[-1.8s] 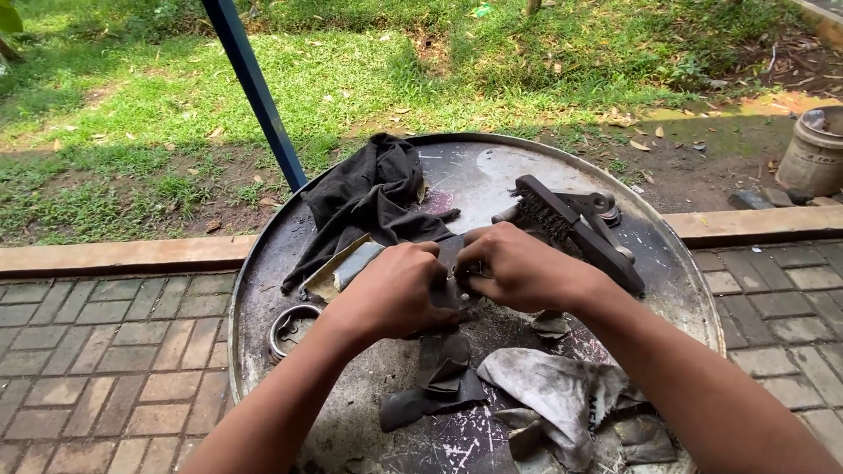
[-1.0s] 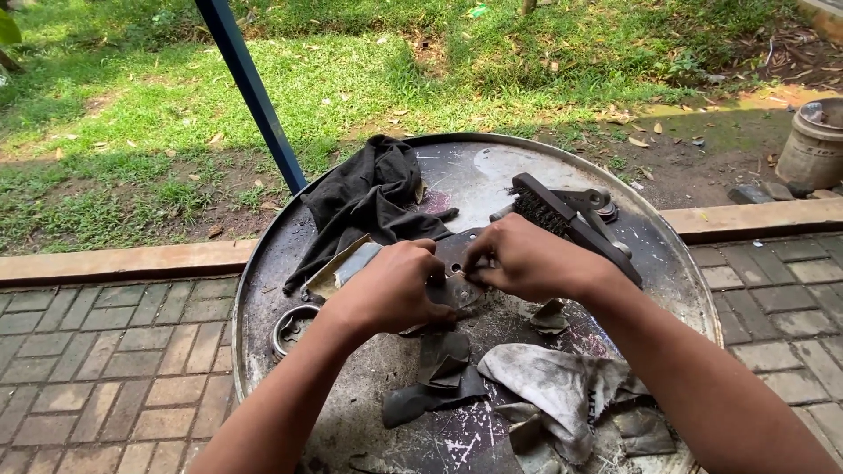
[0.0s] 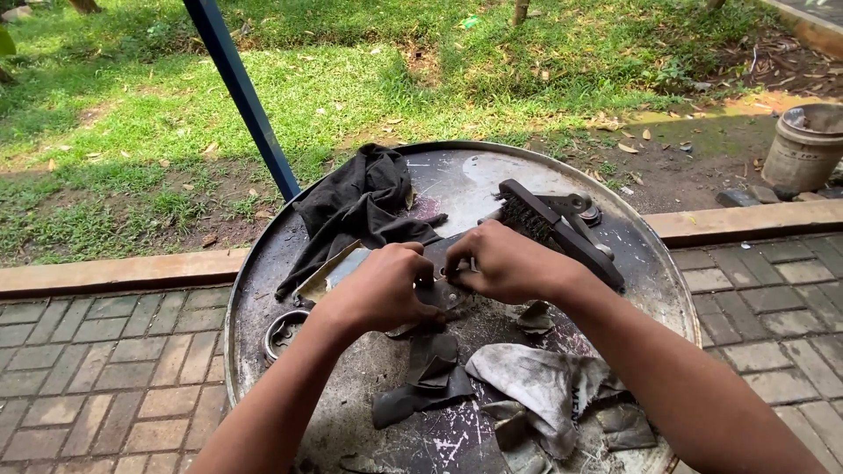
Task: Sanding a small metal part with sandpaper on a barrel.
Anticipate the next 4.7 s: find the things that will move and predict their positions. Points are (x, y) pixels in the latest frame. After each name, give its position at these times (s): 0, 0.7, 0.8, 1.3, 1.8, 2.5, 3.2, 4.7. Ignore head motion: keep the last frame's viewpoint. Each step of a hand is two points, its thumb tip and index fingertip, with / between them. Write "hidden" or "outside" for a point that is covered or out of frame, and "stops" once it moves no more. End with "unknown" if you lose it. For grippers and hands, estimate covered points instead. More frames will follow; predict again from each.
right hand: (457, 286)/(444, 284) (466, 291)/(450, 290) (459, 288)/(444, 283) (466, 285)/(453, 288) (473, 294)/(463, 299) (455, 285)/(446, 284) (464, 281)/(454, 278) (480, 299)/(468, 303)

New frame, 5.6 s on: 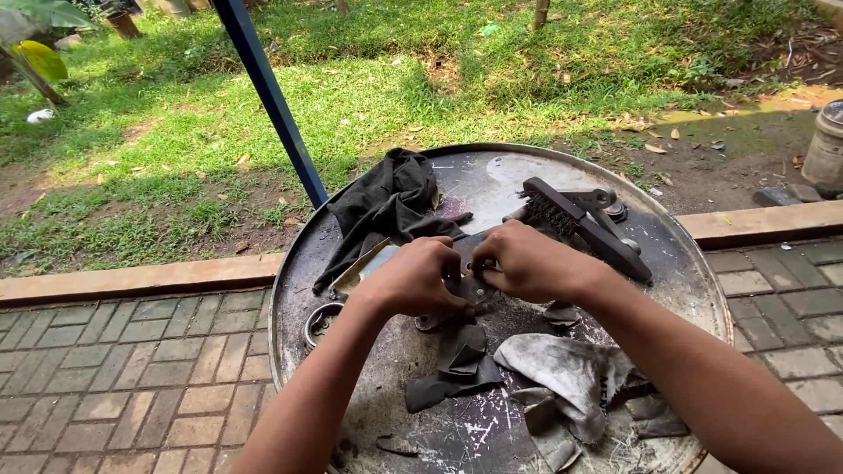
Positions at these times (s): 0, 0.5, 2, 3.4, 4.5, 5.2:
right hand: (482, 281)/(476, 282) (498, 293)/(490, 303) (481, 278)/(483, 276) (498, 291)/(500, 294) (506, 292)/(501, 302) (492, 270)/(485, 270)

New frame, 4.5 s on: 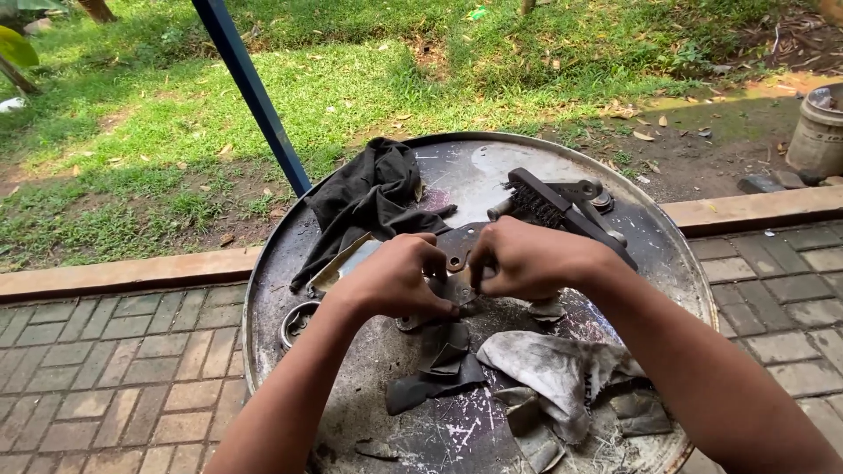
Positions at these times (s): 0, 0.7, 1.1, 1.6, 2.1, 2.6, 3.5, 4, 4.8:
right hand: (488, 289)/(484, 299) (474, 265)/(467, 265) (463, 274)/(453, 269) (473, 275)/(466, 269) (477, 281)/(472, 275) (459, 260)/(450, 255) (465, 270)/(453, 264) (468, 249)/(458, 244) (464, 277)/(458, 271)

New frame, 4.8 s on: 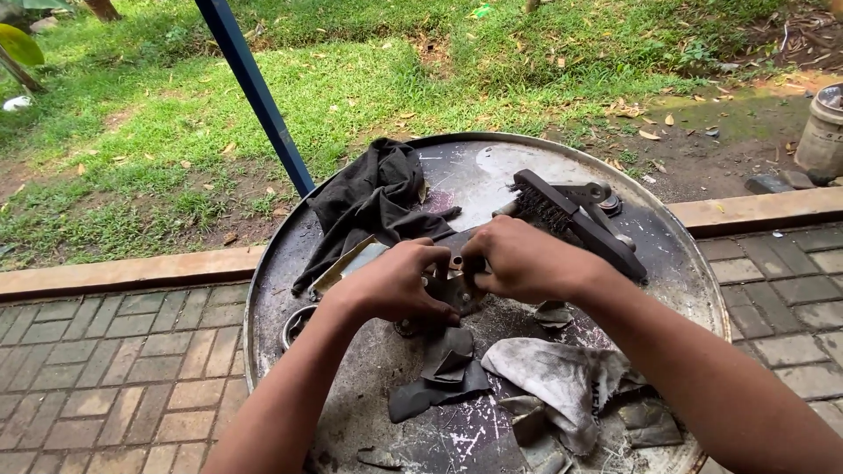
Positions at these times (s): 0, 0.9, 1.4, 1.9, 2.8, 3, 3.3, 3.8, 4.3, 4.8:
right hand: (469, 282)/(462, 275) (473, 289)/(479, 288) (487, 298)/(479, 305) (482, 278)/(467, 286) (468, 276)/(457, 282) (494, 301)/(481, 307) (481, 285)/(469, 290) (489, 296)/(475, 300) (484, 278)/(477, 278) (470, 307)/(469, 304)

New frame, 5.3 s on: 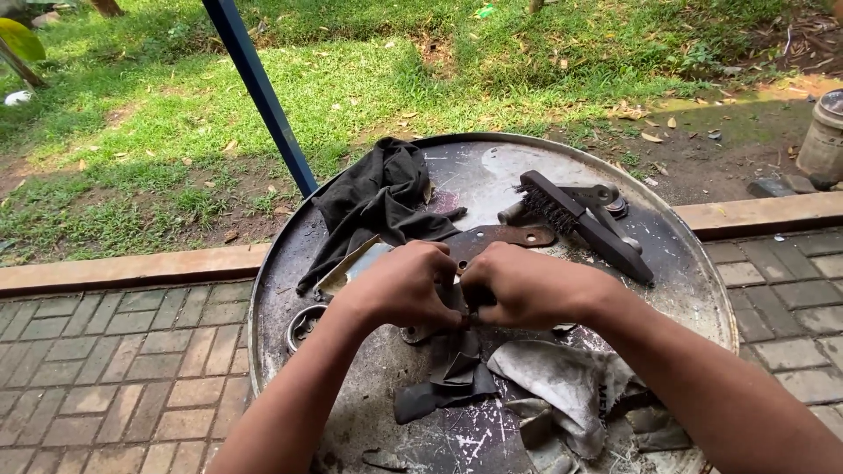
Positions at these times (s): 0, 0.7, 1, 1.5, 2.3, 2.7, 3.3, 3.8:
small folded piece of sandpaper: (469, 298) (453, 301) (455, 301) (473, 285) (467, 286) (458, 291) (469, 280) (466, 282)
left hand: (467, 326)/(444, 297) (446, 330)/(448, 300) (442, 328)/(452, 300) (458, 329)/(449, 298) (459, 334)/(449, 299) (459, 334)/(450, 300) (459, 331)/(448, 298) (450, 329)/(440, 302)
right hand: (475, 322)/(469, 311) (474, 315)/(469, 313) (475, 307)/(470, 311) (477, 289)/(472, 286) (472, 287)/(468, 286) (460, 301)/(468, 298) (473, 280)/(466, 275) (468, 279)/(468, 284)

